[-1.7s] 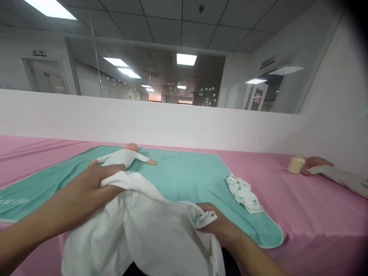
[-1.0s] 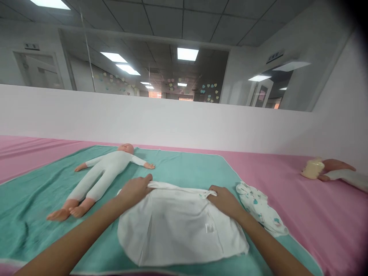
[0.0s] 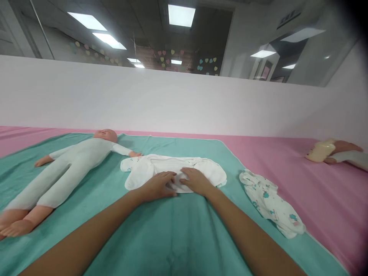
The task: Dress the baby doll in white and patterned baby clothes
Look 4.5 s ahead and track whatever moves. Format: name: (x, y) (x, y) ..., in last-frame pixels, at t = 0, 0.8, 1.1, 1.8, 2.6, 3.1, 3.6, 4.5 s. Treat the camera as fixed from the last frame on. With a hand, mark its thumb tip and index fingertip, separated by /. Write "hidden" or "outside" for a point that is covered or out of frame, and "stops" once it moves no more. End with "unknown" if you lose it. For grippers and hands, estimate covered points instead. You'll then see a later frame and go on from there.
white patterned baby shirt: (175, 169) (173, 172) (172, 178) (173, 177) (175, 178) (171, 179) (176, 176) (174, 180)
right hand: (181, 180)/(180, 171) (198, 184)/(198, 187) (191, 190)/(192, 195) (185, 170)/(184, 158) (213, 167)/(212, 168) (183, 171)/(182, 165) (186, 171)/(192, 160) (175, 172)/(177, 164)

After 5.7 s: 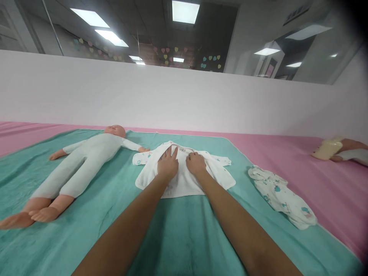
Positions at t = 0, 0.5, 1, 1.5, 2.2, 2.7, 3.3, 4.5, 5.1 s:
left hand: (177, 160)/(177, 148) (177, 160)/(176, 150) (178, 159)/(176, 152) (178, 159)/(176, 151) (176, 159)/(175, 153) (176, 159)/(173, 153) (175, 160)/(173, 157) (144, 162)/(141, 154) (139, 165)/(136, 162)
right hand: (189, 157)/(189, 158) (187, 158)/(193, 149) (191, 157)/(194, 151) (193, 156)/(196, 150) (195, 157)/(196, 153) (187, 158)/(190, 153) (177, 163)/(180, 156) (188, 173)/(187, 166) (224, 161)/(225, 161)

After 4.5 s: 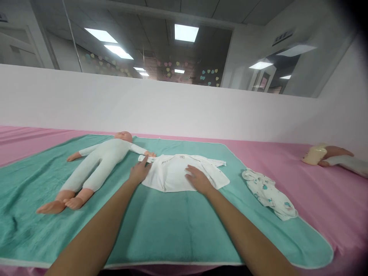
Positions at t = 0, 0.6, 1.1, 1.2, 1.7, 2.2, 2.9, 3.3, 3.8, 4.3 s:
left hand: (151, 164)/(148, 157) (147, 166)/(143, 164) (155, 167)/(154, 163) stops
right hand: (189, 173)/(188, 168) (221, 164)/(221, 164) (227, 156)/(226, 158) (227, 155)/(226, 157) (225, 161)/(225, 156) (211, 163)/(208, 162) (224, 161)/(224, 159) (225, 161)/(225, 160) (225, 161)/(226, 160) (206, 166)/(208, 164)

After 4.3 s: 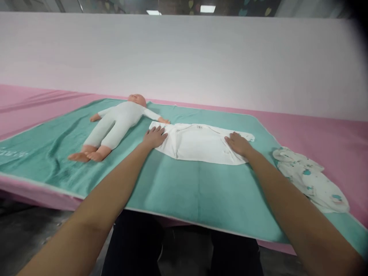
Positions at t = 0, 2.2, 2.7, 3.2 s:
white patterned baby shirt: (198, 143) (188, 133) stops
baby doll with white body: (124, 117) (124, 117) (120, 117) (111, 108)
right hand: (225, 139)/(227, 137) (134, 117)/(135, 120) (129, 111)/(129, 113) unknown

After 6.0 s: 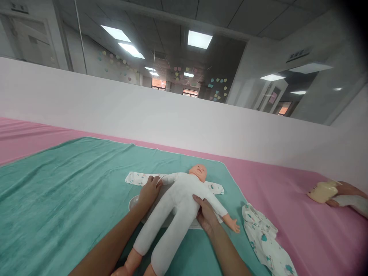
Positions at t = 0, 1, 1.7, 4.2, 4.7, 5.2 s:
white patterned baby shirt: (167, 195) (180, 202) (182, 196) (169, 193) (179, 194) (192, 205)
baby doll with white body: (183, 195) (170, 194) (174, 194) (172, 189) stops
left hand: (160, 183)/(159, 182) (156, 178)/(158, 173) (183, 203)/(189, 198) unknown
right hand: (195, 196)/(195, 191) (182, 194)/(181, 189) (186, 188)/(185, 190) (184, 197)/(182, 186) (209, 187)/(207, 188) (217, 185)/(213, 184)

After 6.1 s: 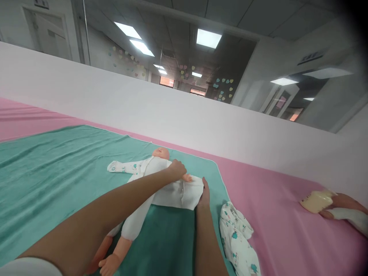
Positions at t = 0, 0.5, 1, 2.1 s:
white patterned baby shirt: (173, 192) (171, 189) (163, 179) (151, 177)
baby doll with white body: (152, 175) (154, 177) (151, 179) (150, 183)
left hand: (179, 176)/(180, 175) (184, 176)/(187, 168) (163, 161)/(165, 163) outside
right hand: (202, 177)/(191, 177) (193, 179)/(190, 170) (175, 186)/(168, 176) outside

